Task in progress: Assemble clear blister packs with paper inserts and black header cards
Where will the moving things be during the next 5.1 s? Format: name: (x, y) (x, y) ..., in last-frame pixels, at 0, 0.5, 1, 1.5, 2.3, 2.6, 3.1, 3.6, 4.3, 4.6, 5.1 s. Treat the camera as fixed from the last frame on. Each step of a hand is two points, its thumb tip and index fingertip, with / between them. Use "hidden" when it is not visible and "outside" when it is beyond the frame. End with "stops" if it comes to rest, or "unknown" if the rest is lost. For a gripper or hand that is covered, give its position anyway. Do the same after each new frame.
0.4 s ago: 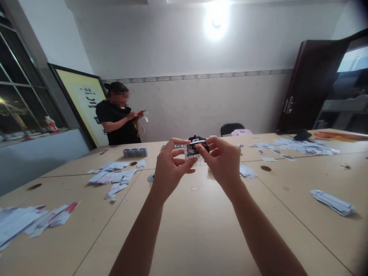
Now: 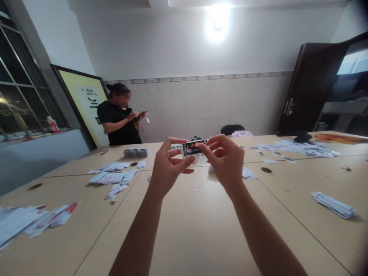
left hand: (200, 160)/(185, 144) (201, 158)/(187, 144) (201, 160)/(187, 145) (202, 160)/(188, 145) (200, 159)/(186, 145) (200, 158)/(186, 144) (198, 157)/(185, 145) (200, 159)/(186, 145) (200, 158)/(184, 146) (194, 148)/(186, 146) (189, 146)/(182, 143)

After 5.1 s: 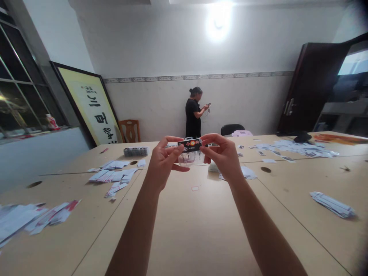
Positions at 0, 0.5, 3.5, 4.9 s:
clear blister pack with black header: (190, 150) (194, 153) (198, 143) (196, 139)
left hand: (188, 145)/(182, 142) (189, 146)/(186, 144) (198, 145)/(169, 92) (198, 145)/(190, 144)
right hand: (200, 147)/(202, 142) (204, 140)/(208, 145) (204, 153)/(203, 126) (198, 152)/(199, 156)

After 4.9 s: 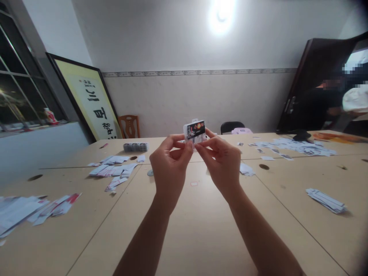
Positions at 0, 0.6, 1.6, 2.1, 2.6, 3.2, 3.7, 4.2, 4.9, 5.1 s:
right hand: (197, 147)/(198, 151) (200, 147)/(201, 150) (201, 148)/(204, 152) (201, 148)/(203, 152) (199, 147)/(203, 151) (199, 147)/(203, 152) (198, 148)/(204, 154) (200, 148)/(203, 152) (200, 145)/(204, 146) (199, 144)/(198, 139)

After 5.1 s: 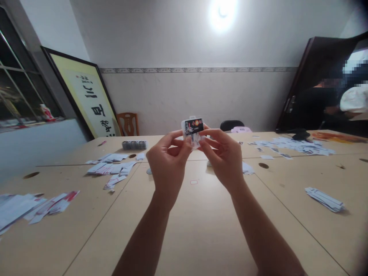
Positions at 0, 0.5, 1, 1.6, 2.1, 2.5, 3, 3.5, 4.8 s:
clear blister pack with black header: (193, 132) hidden hidden hidden (184, 132) (178, 129) (176, 130) (170, 134) (197, 138)
left hand: (194, 137)/(189, 133) (194, 139)/(190, 133) (195, 139)/(192, 135) (195, 140)/(192, 134) (189, 137)/(184, 132) (177, 134)/(172, 128) (173, 132)/(169, 127) (168, 134)/(165, 131) (191, 138)/(189, 135)
right hand: (201, 142)/(200, 137) (200, 143)/(194, 142) (200, 142)/(196, 145) (202, 141)/(198, 144) (207, 142)/(199, 139) (211, 140)/(205, 140) (206, 140)/(203, 150) (179, 166)/(178, 166) (205, 134)/(209, 128)

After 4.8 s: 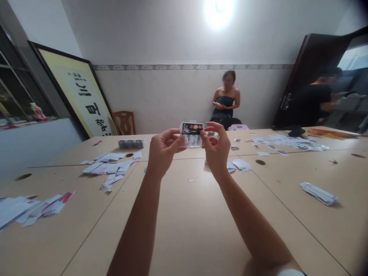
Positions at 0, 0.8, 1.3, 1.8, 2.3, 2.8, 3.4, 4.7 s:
clear blister pack with black header: (191, 134) (191, 141) (186, 143) (184, 142) (167, 145) (161, 153) stops
stack of black header cards: hidden hidden hidden hidden hidden (190, 156) (197, 168) (138, 185)
left hand: (188, 136)/(186, 133) (186, 136)/(185, 139) (183, 134)/(181, 138) (184, 140)/(180, 140) (142, 128)/(140, 130) (123, 127)/(122, 128) (134, 126)/(133, 124) (89, 132)/(90, 126)
right hand: (202, 132)/(205, 125) (201, 131)/(202, 134) (191, 141)/(194, 135) (182, 153)/(185, 134) (165, 151)/(169, 141) (161, 155)/(161, 150) (200, 163)/(200, 160) (141, 190)/(135, 182)

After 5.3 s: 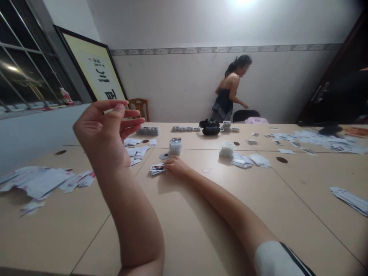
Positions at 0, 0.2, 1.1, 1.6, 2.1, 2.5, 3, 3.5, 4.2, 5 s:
stack of black header cards: (158, 169) (158, 169) (168, 166) stops
black header card with white tab: hidden hidden (182, 134) (217, 133) (217, 127) (214, 128) (222, 131) (232, 132) stops
left hand: (125, 109)/(126, 104) (126, 107)/(127, 104) (181, 128)/(179, 127) (226, 129)/(219, 128) (221, 131)/(217, 122) (217, 132)/(214, 123) (224, 135)/(223, 126) (230, 134)/(235, 125) (236, 138)/(240, 131) (238, 140)/(240, 128)
right hand: (167, 169)/(164, 171) (167, 171)/(164, 170) (192, 137)/(185, 135) (223, 131)/(216, 126) (225, 129)/(222, 119) (252, 123)/(246, 119) (289, 116)/(282, 123) (234, 135)/(232, 138) (232, 135)/(236, 137) (239, 144)/(237, 139)

